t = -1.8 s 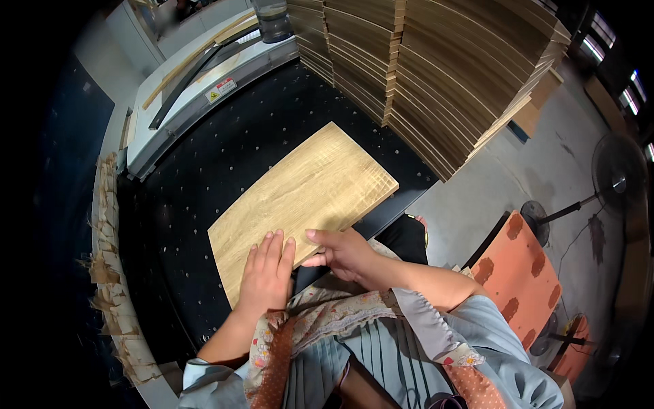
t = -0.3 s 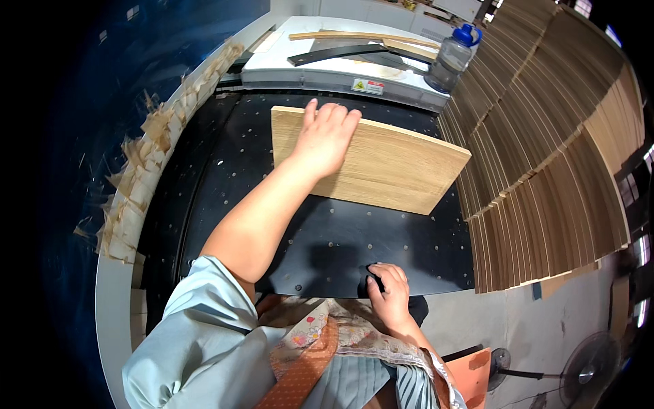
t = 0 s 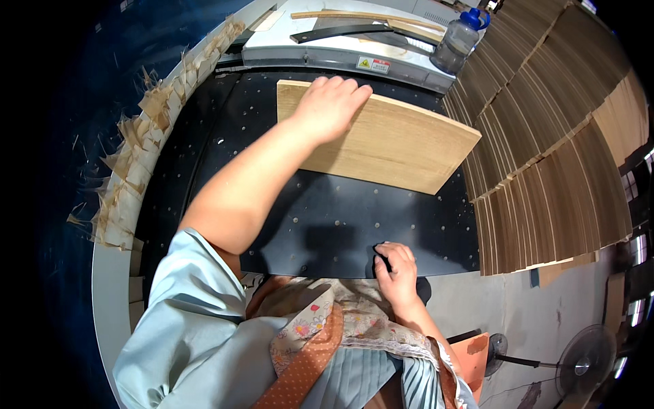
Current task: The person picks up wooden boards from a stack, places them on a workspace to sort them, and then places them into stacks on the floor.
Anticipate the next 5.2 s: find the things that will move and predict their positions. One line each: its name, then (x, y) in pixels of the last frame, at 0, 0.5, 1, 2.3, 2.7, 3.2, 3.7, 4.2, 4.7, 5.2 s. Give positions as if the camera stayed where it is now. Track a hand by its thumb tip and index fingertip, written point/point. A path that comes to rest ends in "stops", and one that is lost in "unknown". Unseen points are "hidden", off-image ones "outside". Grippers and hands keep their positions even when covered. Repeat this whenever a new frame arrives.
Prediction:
light oak board (first): (376, 141) (376, 153) (384, 156) (390, 221) (382, 198) (379, 196) (384, 195) (386, 191) (340, 135) (323, 115)
light oak board with hinge holes: hidden hidden hidden hidden hidden (308, 81) (360, 88) (357, 110) (341, 220) (328, 208)
left hand: (345, 122)/(366, 90) (341, 128)/(366, 111) (351, 134)/(352, 119) (310, 216)/(323, 186) (264, 173)/(293, 166) (302, 205)/(318, 188) (325, 119)/(320, 98) (310, 151)/(309, 131) (294, 279)/(303, 271) (291, 239)/(301, 226)
right hand: (380, 259)/(380, 250) (381, 254)/(382, 244) (359, 254)/(362, 239) (378, 242)/(367, 233) (383, 243)/(378, 224) (405, 242)/(396, 222) (420, 242)/(405, 222) (412, 239)/(395, 220) (358, 152)/(348, 146) (374, 160)/(367, 160)

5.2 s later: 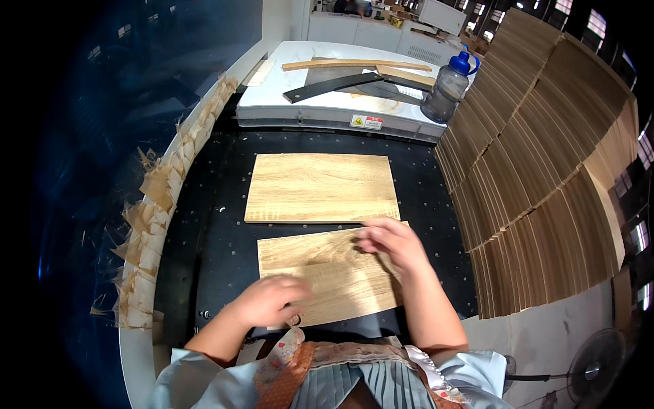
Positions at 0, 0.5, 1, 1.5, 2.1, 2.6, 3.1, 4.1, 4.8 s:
light oak board (first): (322, 187) (319, 188) (299, 175) (269, 147) (273, 147) (292, 141) (260, 154) hidden hidden
light oak board with hinge holes: (332, 274) (356, 272) (356, 272) (356, 272) (356, 272) (356, 272) (354, 262) (375, 312) (439, 299)
left hand: (301, 309)/(310, 297) (371, 222)/(377, 199) (366, 212)/(363, 188) (314, 172)/(308, 147) (304, 171)/(304, 146) (290, 154)/(291, 138) (321, 223)/(325, 208) (328, 262)/(332, 236) (323, 281)/(316, 272)
right hand: (374, 230)/(367, 228) (425, 308)/(436, 295) (427, 310)/(437, 298) (429, 311)/(439, 301) (423, 315)/(433, 301) (409, 304)/(421, 293) (412, 298)/(421, 288) (398, 346)/(387, 338) (446, 355)/(451, 335)

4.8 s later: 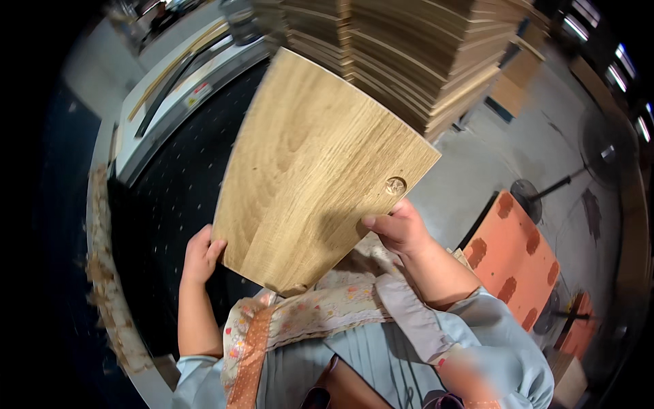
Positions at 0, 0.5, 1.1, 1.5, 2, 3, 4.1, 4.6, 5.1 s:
light oak board with hinge holes: (312, 174) (459, 235) (443, 284) (454, 295) (463, 260) (456, 246) (443, 316) (443, 316) hidden
left hand: (222, 239)/(220, 237) (418, 213)/(418, 209) (340, 219)/(347, 215) (291, 223)/(290, 218) (441, 201)/(456, 178) (432, 230)/(429, 228) (309, 189)/(302, 181) (364, 222)/(363, 220) (337, 238)/(341, 202)
right hand: (366, 221)/(354, 198) (449, 271)/(445, 248) (434, 286)/(435, 284) (439, 298)/(443, 299) (478, 307)/(480, 300) (444, 268)/(443, 261) (389, 301)/(384, 300) (399, 280)/(397, 281) (529, 68)/(537, 42)

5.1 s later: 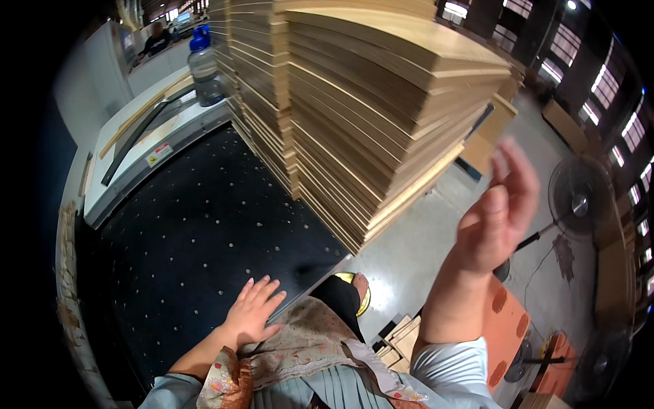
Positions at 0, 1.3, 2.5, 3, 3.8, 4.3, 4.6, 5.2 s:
light oak board (second): (414, 36) (441, 57) (203, 264) (212, 267) (215, 290) (218, 288) (212, 296) (178, 235)
left hand: (280, 326)/(284, 294) (295, 313)/(297, 290) (161, 336)/(163, 311) (146, 326)/(156, 307) (145, 313)/(158, 304) (224, 350)/(209, 319) (205, 355)/(201, 327) (123, 261)/(118, 243)
right hand: (493, 194)/(513, 150) (538, 88)/(517, 80) (234, 312)/(226, 288) (231, 316)/(218, 294) (247, 305)/(237, 288) (247, 305)/(238, 290) (248, 310)/(238, 299) (237, 332)/(227, 323)

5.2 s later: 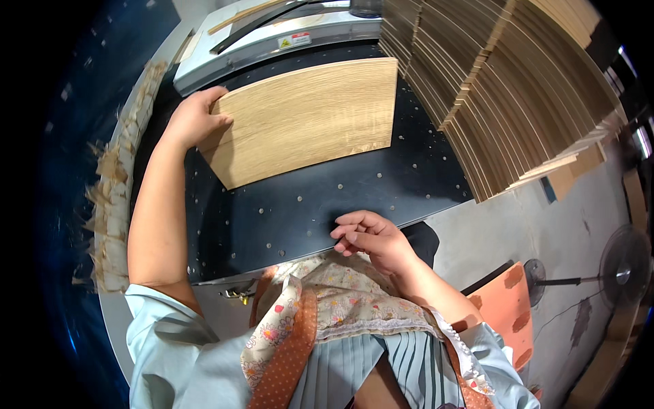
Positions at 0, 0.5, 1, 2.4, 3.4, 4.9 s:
light oak board (first): hidden hidden (264, 71) (264, 71) (292, 74) (297, 172)
light oak board (second): (305, 118) (303, 115) (299, 116) (283, 150) (287, 112) (223, 104)
left hand: (227, 122)/(228, 101) (224, 120)/(225, 100) (225, 108)/(220, 104) (314, 66)/(297, 72) (275, 105)/(263, 95) (292, 118)/(287, 97)
right hand: (351, 232)/(339, 220) (346, 238)/(333, 226) (343, 238)/(334, 229) (355, 196)/(339, 176) (377, 176)/(374, 154) (415, 212)/(418, 199)

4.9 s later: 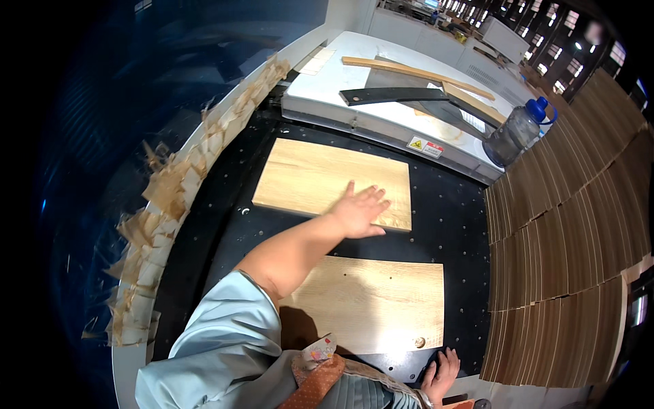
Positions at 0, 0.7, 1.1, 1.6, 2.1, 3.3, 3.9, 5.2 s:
light oak board (second): (335, 184) (312, 147) (315, 150) (318, 154) (323, 158) hidden hidden hidden
left hand: (383, 229)/(388, 200) (361, 199)/(360, 169) unknown
right hand: (433, 364)/(441, 355) (434, 359)/(440, 352) (428, 358)/(435, 354) (423, 362)/(433, 355) (424, 351)/(430, 345) (419, 357)/(430, 346) (419, 359)/(431, 346) (391, 390)/(390, 386)

